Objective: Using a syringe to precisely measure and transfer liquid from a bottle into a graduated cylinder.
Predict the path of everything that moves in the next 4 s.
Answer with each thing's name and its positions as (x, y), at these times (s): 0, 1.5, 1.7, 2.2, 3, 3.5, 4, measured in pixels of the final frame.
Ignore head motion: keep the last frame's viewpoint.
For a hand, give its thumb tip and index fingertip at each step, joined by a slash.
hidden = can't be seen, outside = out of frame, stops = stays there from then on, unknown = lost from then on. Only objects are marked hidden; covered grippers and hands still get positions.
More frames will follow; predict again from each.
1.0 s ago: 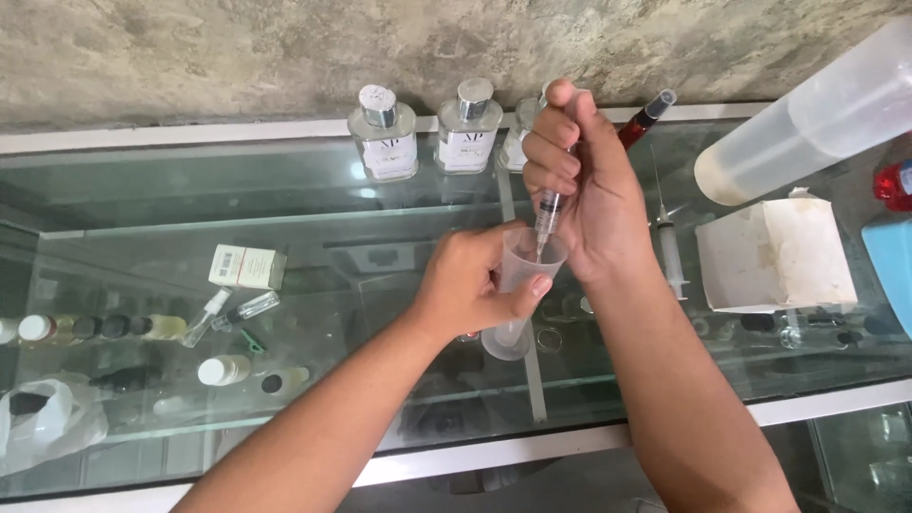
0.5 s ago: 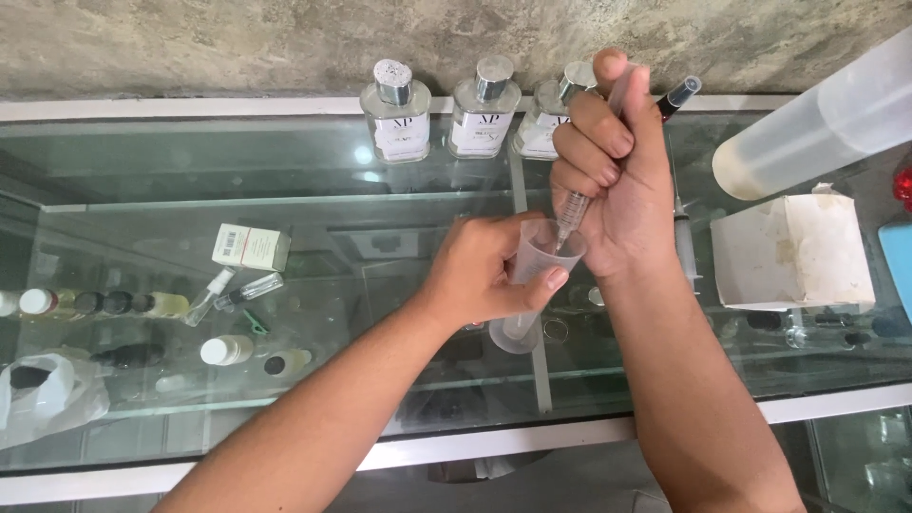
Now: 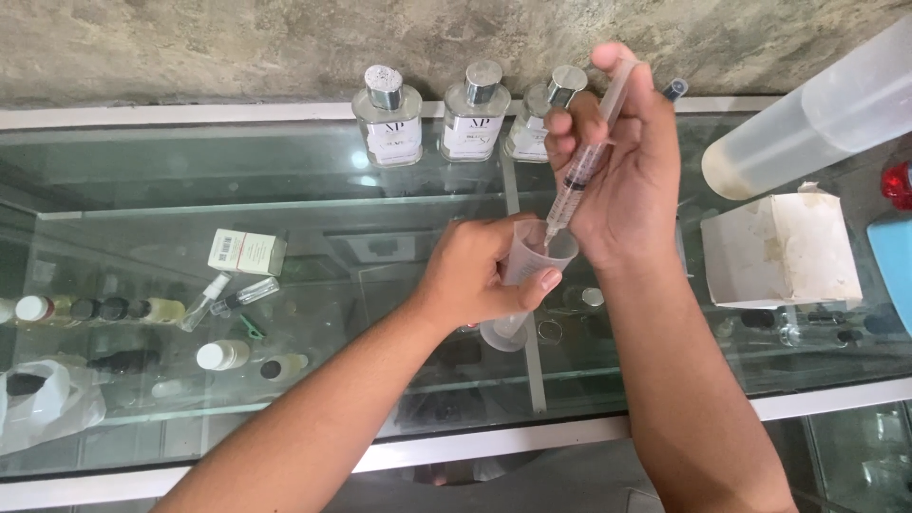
clear plastic syringe: (584, 160) (616, 158) (626, 160) (633, 149) (640, 173) (632, 172) (624, 174)
right hand: (643, 76)/(600, 62) (700, 75)/(665, 61) (720, 69)/(687, 61) (745, 65)/(678, 48) (714, 85)/(710, 69) (685, 104)/(704, 82) (653, 116)/(695, 94)

